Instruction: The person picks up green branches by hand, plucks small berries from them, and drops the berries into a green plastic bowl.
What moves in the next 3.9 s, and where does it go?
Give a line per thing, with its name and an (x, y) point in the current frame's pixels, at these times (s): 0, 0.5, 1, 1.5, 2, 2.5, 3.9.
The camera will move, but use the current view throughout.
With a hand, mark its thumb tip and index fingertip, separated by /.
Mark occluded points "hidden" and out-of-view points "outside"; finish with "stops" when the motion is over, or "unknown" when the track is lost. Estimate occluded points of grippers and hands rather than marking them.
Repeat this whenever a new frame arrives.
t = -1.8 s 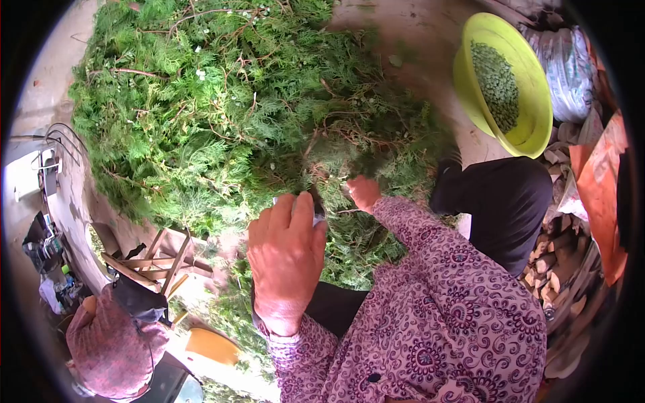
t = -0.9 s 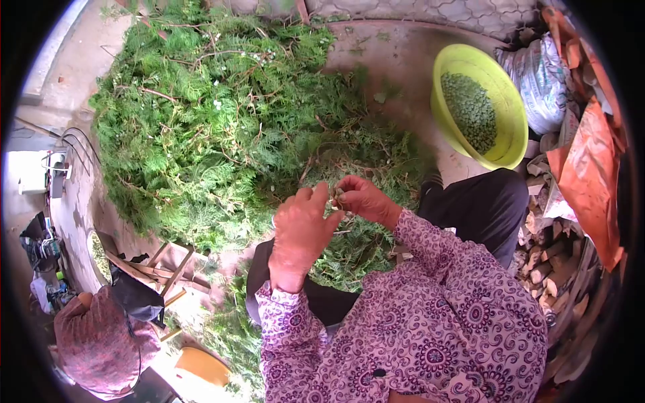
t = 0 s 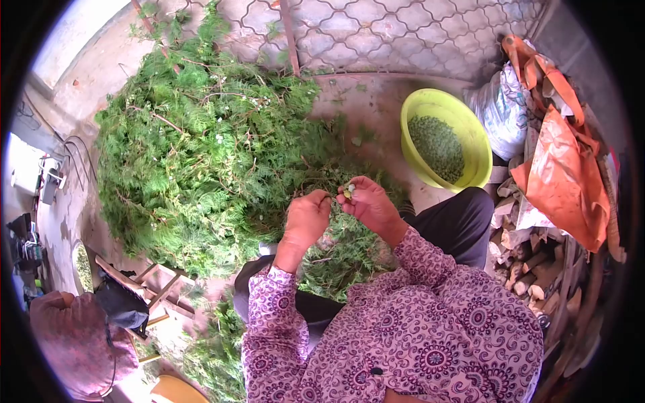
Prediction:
short leafy green sprig: hidden hidden (296, 221) (296, 221) (295, 223) (300, 227) (405, 85)
left hand: (328, 200)/(328, 197) (339, 239)/(343, 229) (251, 190)/(263, 185) (238, 189)/(252, 189) (248, 185)/(258, 182) (258, 179)/(265, 174) (367, 151)/(371, 154)
right hand: (355, 192)/(352, 182) (429, 144)/(420, 145) (312, 219)/(314, 220) (299, 234)/(303, 230) (307, 239)/(306, 237) (322, 242)/(322, 245) (420, 112)/(407, 107)

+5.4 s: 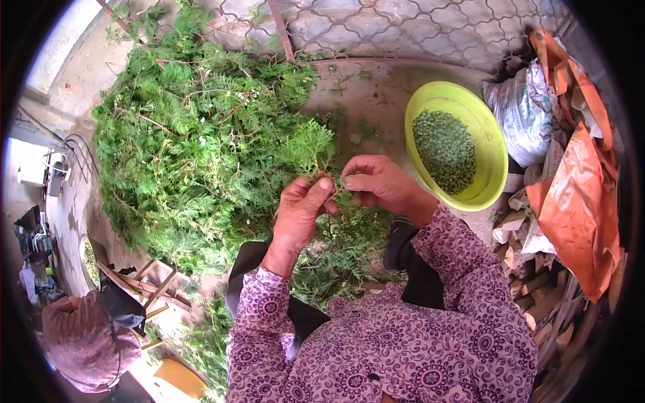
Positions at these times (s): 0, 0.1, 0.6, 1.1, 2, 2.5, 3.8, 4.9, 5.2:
short leafy green sprig: (316, 166) (324, 169) (319, 171) (325, 175) (327, 180) (310, 156) (281, 178) hidden hidden
left hand: (324, 180)/(328, 180) (333, 189)/(334, 186) (333, 191)/(333, 189) (338, 197)/(339, 194) (298, 173)/(298, 171) (328, 188)/(332, 185) (279, 182)/(287, 184) (245, 188)/(258, 184) (245, 187)/(257, 183)
right hand: (347, 185)/(343, 182) (349, 180)/(346, 182) (345, 183)/(342, 186) (347, 186)/(342, 189) (331, 214)/(328, 204) (338, 190)/(340, 184) (316, 191)/(313, 177) (333, 217)/(337, 198) (335, 218)/(336, 209)

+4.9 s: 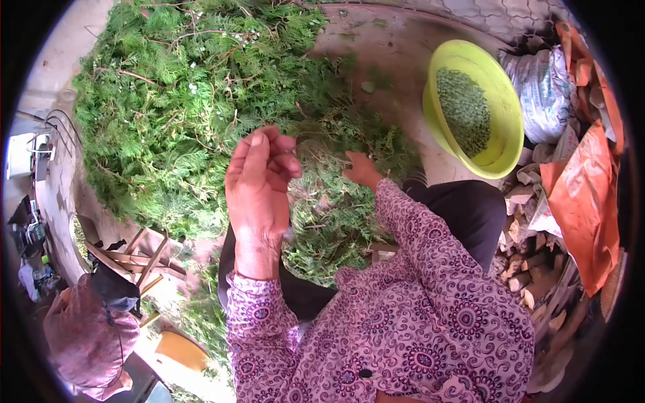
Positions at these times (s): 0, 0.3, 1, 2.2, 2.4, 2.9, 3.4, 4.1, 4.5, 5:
thin forked brown twig: hidden (339, 163) (245, 94) (249, 135) stops
long leafy branch with hooked stem: hidden hidden hidden (363, 157) (370, 155) (385, 155) (348, 198) (315, 142) (339, 168) (323, 147)
left hand: (258, 136)/(274, 130) (256, 135)/(273, 129) (221, 142)/(240, 137) (311, 115)/(327, 118) (313, 118)/(328, 120) (344, 163)/(326, 139) (341, 192)/(345, 177) (309, 168)/(310, 145) (373, 180)/(365, 158) (335, 134)/(335, 138)
right hand: (344, 171)/(348, 151) (346, 173)/(347, 163) (316, 145)/(319, 137) (378, 173)/(375, 165) (384, 158)/(380, 150) (432, 163)/(418, 157) (429, 220)/(403, 211) (498, 85)/(458, 101) (364, 68)/(333, 83) (428, 164)/(418, 151)

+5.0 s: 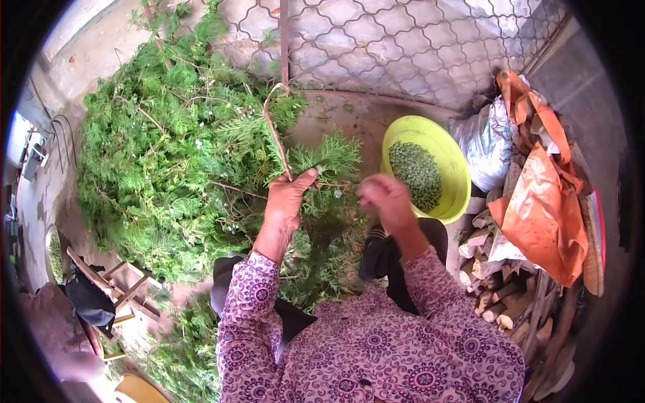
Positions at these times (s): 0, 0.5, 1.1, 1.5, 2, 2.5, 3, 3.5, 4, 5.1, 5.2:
long leafy branch with hooked stem: (305, 183) (311, 179) (280, 172) (299, 170) (325, 176) (325, 180) (317, 184) (327, 185) (325, 187) (311, 180) (313, 181)
left hand: (314, 170)/(314, 175) (319, 169)/(317, 171) (275, 153)/(270, 154) (309, 155)/(302, 155) (340, 167)/(338, 164) (341, 168)/(330, 166) (330, 173)/(307, 179) (341, 184)/(338, 180) (324, 163)/(325, 170) (307, 156)/(326, 162) (311, 158)/(328, 160)
right hand: (371, 185)/(365, 182) (345, 180)/(343, 181) (362, 151)/(360, 151) (360, 158)/(362, 156) (345, 174)/(345, 168) (348, 174)/(344, 173) (352, 163)/(348, 166) (348, 172)/(346, 177) (431, 127)/(428, 126) (332, 177)/(330, 168) (328, 177)/(328, 170)

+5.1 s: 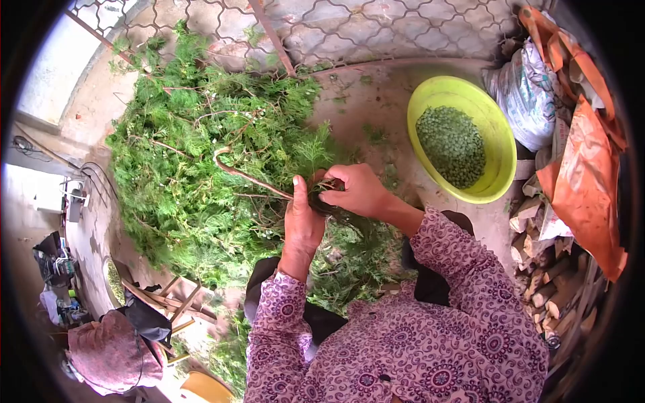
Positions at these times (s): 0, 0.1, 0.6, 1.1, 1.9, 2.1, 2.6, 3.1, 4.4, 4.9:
long leafy branch with hooked stem: (310, 195) (314, 196) (321, 202) (269, 204) (297, 190) (307, 192) (282, 198) (268, 193) (337, 202) (327, 198)
left hand: (293, 178)/(324, 172) (299, 179)/(325, 171) (317, 187)/(325, 196) (236, 185)/(248, 190) (285, 182)/(274, 165) (317, 189)/(312, 179) (274, 189)/(279, 185) (255, 187)/(262, 184) (331, 214)/(324, 189) (326, 205)/(327, 196)
right hand: (326, 196)/(326, 182) (324, 194)/(327, 182) (333, 206)/(335, 207) (458, 112)/(471, 98) (336, 203)/(349, 193) (335, 197)/(349, 186) (353, 152)/(351, 144) (352, 178)/(349, 142) (331, 183)/(332, 195) (345, 154)/(343, 147)

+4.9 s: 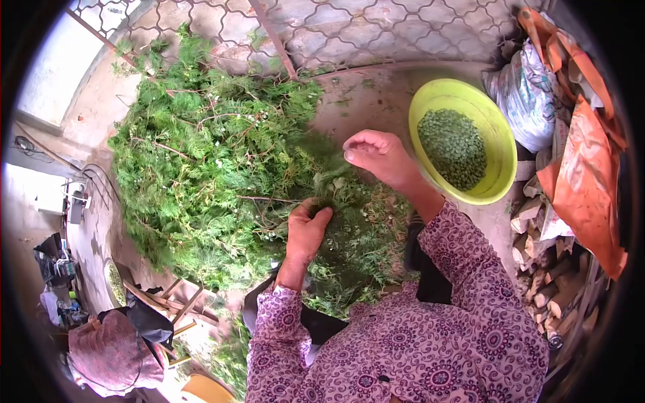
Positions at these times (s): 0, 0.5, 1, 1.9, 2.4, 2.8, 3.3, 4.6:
long leafy branch with hooked stem: (331, 199) (341, 202) (337, 207) (335, 208) (340, 211) (328, 206) (343, 208) (334, 202)
left hand: (330, 206)/(331, 197) (340, 211)/(345, 209) (345, 218)/(344, 223) (339, 219)/(345, 217) (340, 221)/(344, 225) (322, 211)/(329, 205) (341, 217)/(349, 215) (327, 200)/(331, 194)
right hand: (348, 156)/(346, 149) (356, 158)/(351, 154) (358, 207)/(339, 196) (348, 202)/(339, 203) (350, 176)/(349, 178) (343, 199)/(334, 197) (353, 190)/(350, 183) (349, 206)/(344, 201)

